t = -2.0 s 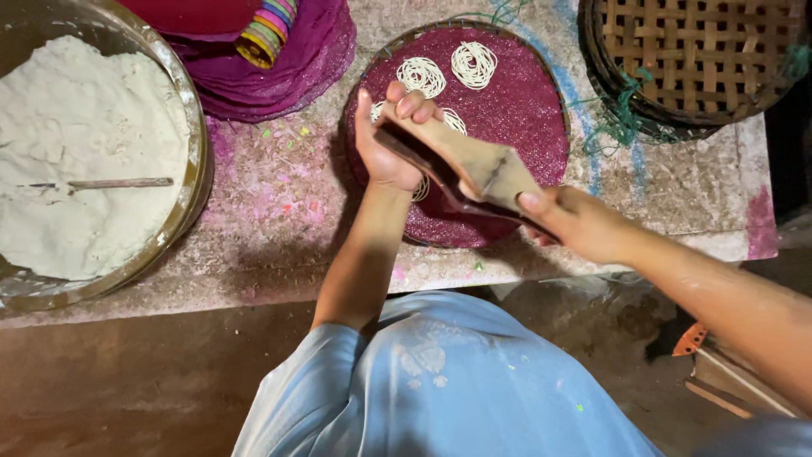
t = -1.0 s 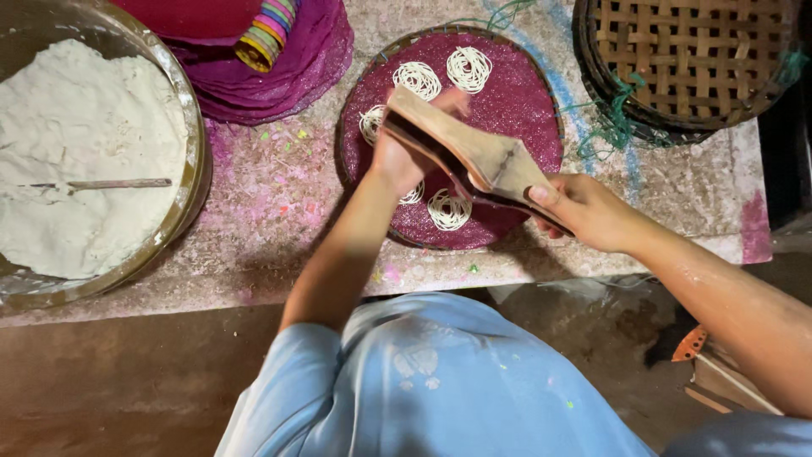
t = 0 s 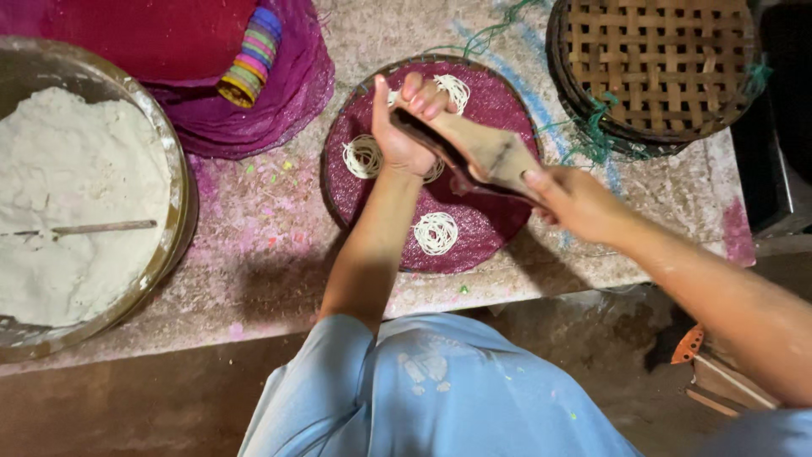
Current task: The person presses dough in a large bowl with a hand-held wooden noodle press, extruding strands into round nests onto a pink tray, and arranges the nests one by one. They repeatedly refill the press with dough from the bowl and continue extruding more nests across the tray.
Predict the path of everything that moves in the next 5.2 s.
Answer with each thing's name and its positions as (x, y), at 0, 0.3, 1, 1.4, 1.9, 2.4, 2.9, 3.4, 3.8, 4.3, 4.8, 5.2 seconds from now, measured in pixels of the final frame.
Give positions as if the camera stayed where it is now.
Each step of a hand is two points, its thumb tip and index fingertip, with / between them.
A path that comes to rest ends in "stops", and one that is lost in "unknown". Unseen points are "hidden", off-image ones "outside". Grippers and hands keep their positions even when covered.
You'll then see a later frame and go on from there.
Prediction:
wooden noodle press: (482, 156) (497, 153) (500, 142) (515, 119) (496, 106) (494, 95) (497, 84) (520, 66) (378, 150) (160, 356) outside outside
thin dough knife: (86, 228) (86, 228) (86, 228) (86, 228) (86, 228) (86, 228) (86, 228) (86, 228) (86, 228) (86, 228) (88, 198) (90, 177)
left hand: (376, 77)/(406, 103) (391, 77)/(416, 102) (431, 90)/(465, 109) (445, 168)/(442, 128) (382, 27)/(415, 54) (387, 22)/(415, 51) (403, 27)/(435, 34) (458, 111)/(451, 75) (407, 197)/(424, 142) (79, 365)/(81, 322) (19, 255)/(52, 236) outside
right hand: (533, 176)/(539, 209) (542, 168)/(552, 200) (547, 163)/(554, 195) (563, 153)/(562, 182) (543, 120)/(543, 145) (538, 108)/(542, 136) (549, 100)/(553, 120) (560, 94)/(565, 122) (485, 196)/(514, 145) (260, 346)/(289, 304) (16, 141)/outside (120, 174)/(124, 163)

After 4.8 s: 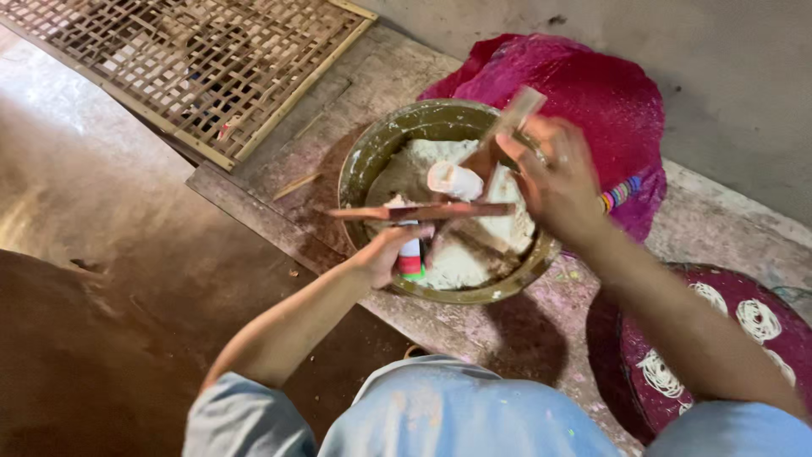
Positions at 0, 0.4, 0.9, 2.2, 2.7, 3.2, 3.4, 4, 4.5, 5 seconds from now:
wooden noodle press: (450, 197) (354, 172) (356, 175) (408, 148) (416, 156) (409, 192) (432, 195) (395, 147) (352, 118) (590, 280)
thin dough knife: (460, 221) (459, 208) (416, 233) (462, 223) (483, 210) (471, 201) (444, 208) (441, 226) (450, 224) (432, 216)
left hand: (423, 232)/(433, 231) (375, 190)/(349, 161) (377, 190)/(358, 169) (412, 177)/(408, 150) (409, 178)/(404, 142) (416, 222)/(420, 185) (427, 228)/(433, 191) (392, 175)/(392, 142) (370, 148)/(361, 127) (531, 313)/(550, 274)
right hand: (511, 187)/(503, 160) (475, 217)/(478, 212) (435, 257)/(422, 231) (475, 245)/(468, 216) (496, 226)/(488, 211) (518, 219)/(499, 204) (480, 224)/(474, 217) (450, 238)/(441, 211) (465, 243)/(455, 215) (676, 262)/(687, 192)

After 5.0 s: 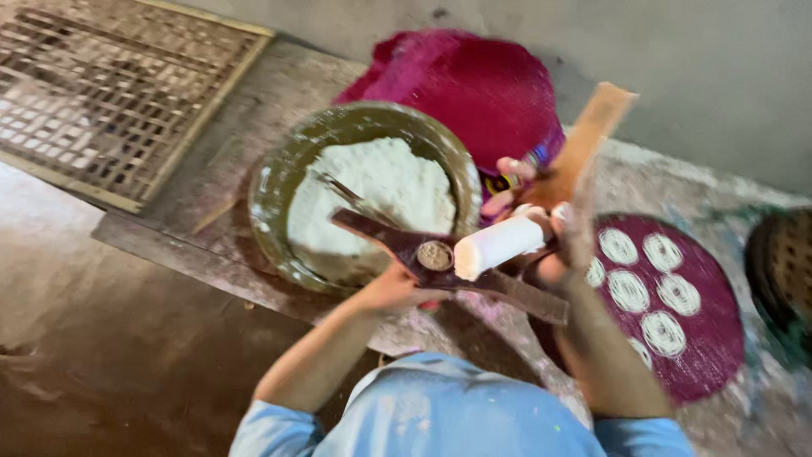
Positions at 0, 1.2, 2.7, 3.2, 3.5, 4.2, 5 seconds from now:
wooden noodle press: (495, 248) outside (702, 358) (707, 358) (696, 360) (746, 394) (737, 343)
round tray with pink liner: (647, 305) (608, 305) (638, 306) stops
left hand: (454, 290)/(466, 250) (537, 339)/(524, 292) (629, 270)/(645, 274) (634, 265)/(661, 274) (627, 316)/(633, 339) (675, 266)/(732, 280) (552, 197)/(553, 176)
right hand: (554, 215)/(556, 149) outside/(809, 400) (754, 410)/(734, 454) (760, 405)/(746, 449) (759, 411)/(732, 442) (810, 439)/outside outside/(726, 394)

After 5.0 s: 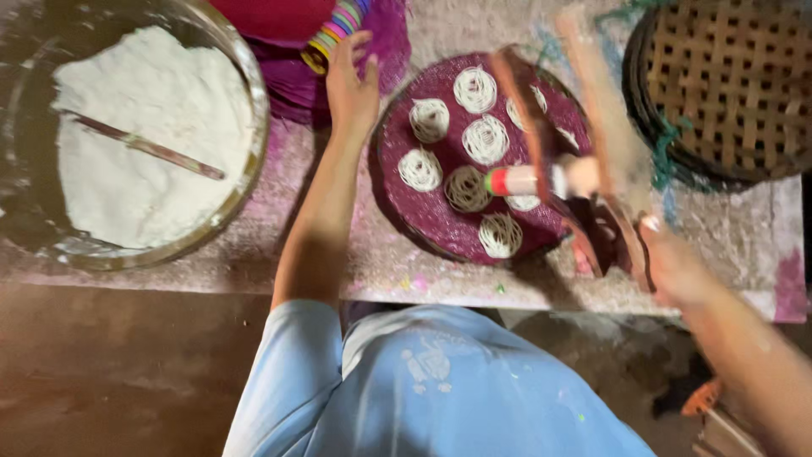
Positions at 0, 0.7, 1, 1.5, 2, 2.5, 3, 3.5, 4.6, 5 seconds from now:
wooden noodle press: (584, 175) (697, 259) (698, 253) (689, 272) (530, 215) (498, 187) (504, 173) (512, 158) (447, 119) (455, 117)
round red mesh sheet: (279, 18) outside (485, 28) (491, 150) stops
left hand: (376, 49)/(369, 19) outside (503, 126)/(523, 104) (496, 253)/(506, 242) (422, 100)/(494, 100) (392, 99)/(418, 114) (396, 89)/(423, 107) (451, 145)/(469, 163) (315, 51)/(350, 75) (326, 55)/(359, 79)
right hand: (645, 209)/(578, 229) (707, 325)/(632, 278) (711, 314)/(633, 267) (705, 336)/(628, 285) (590, 235)/(551, 270) (545, 207)/(557, 249) (551, 198)/(565, 235) (557, 189)/(558, 215) (487, 127)/(504, 150) (496, 125)/(518, 157)

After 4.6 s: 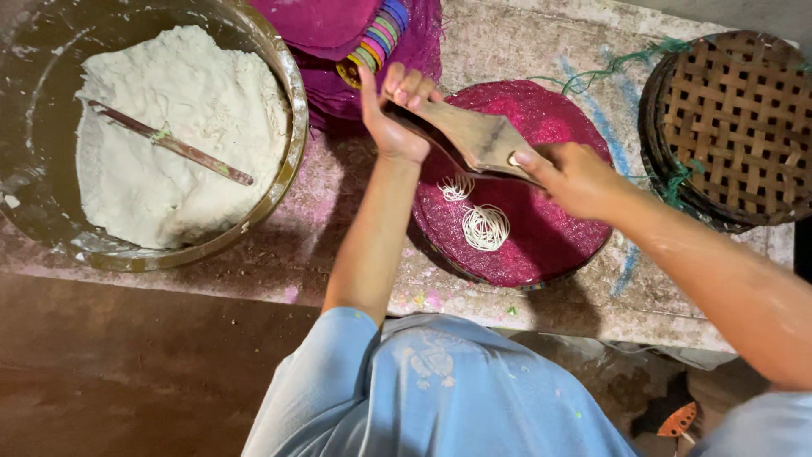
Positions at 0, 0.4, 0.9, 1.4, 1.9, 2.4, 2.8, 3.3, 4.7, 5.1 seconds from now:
wooden noodle press: (480, 145) (487, 143) (481, 134) (493, 147) (491, 109) (499, 94) (500, 86) (516, 52) (131, 147) outside
thin dough knife: (171, 142) (171, 142) (171, 142) (171, 142) (171, 142) (171, 142) (171, 142) (171, 142) (171, 142) (197, 102)
left hand: (357, 67)/(388, 94) (366, 72)/(397, 98) (423, 114)/(447, 123) (407, 69)/(431, 75) (375, 29)/(406, 57) (386, 17)/(416, 44) (444, 58)/(474, 92) (472, 108)/(464, 47) (140, 201)/(166, 184) (40, 162)/outside
right hand: (519, 157)/(529, 179) (526, 155)/(541, 185) (524, 149)/(528, 172) (545, 152)/(540, 192) (529, 111)/(539, 149) (540, 101)/(551, 134) (546, 99)/(550, 131) (543, 102)/(525, 131) (178, 67)/(126, 40) (233, 117)/(226, 103)

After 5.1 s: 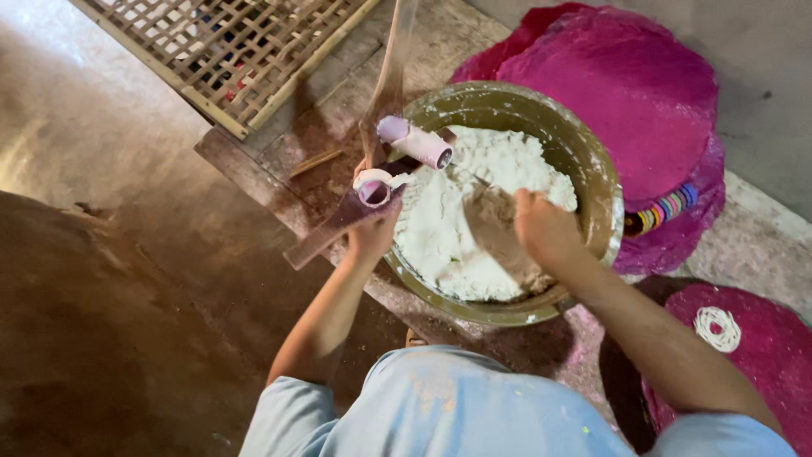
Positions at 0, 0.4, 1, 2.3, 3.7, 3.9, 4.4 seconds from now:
wooden noodle press: (381, 165) (377, 168) (436, 176) (454, 141) (470, 195) (433, 157) (392, 98)
thin dough knife: (497, 190) (454, 175) (529, 228) (505, 235) (489, 215) (535, 210) (481, 221)
left hand: (402, 193)/(384, 166) (401, 192)/(379, 165) (444, 211)/(429, 145) (451, 177)/(441, 107) (457, 220)/(474, 187) (443, 196)/(446, 150) (414, 146)/(410, 125)
right hand: (520, 216)/(520, 203) (475, 195)/(466, 183) (556, 241)/(533, 230) (513, 246)/(511, 214) (513, 240)/(509, 222) (552, 238)/(547, 212) (498, 252)/(492, 219)

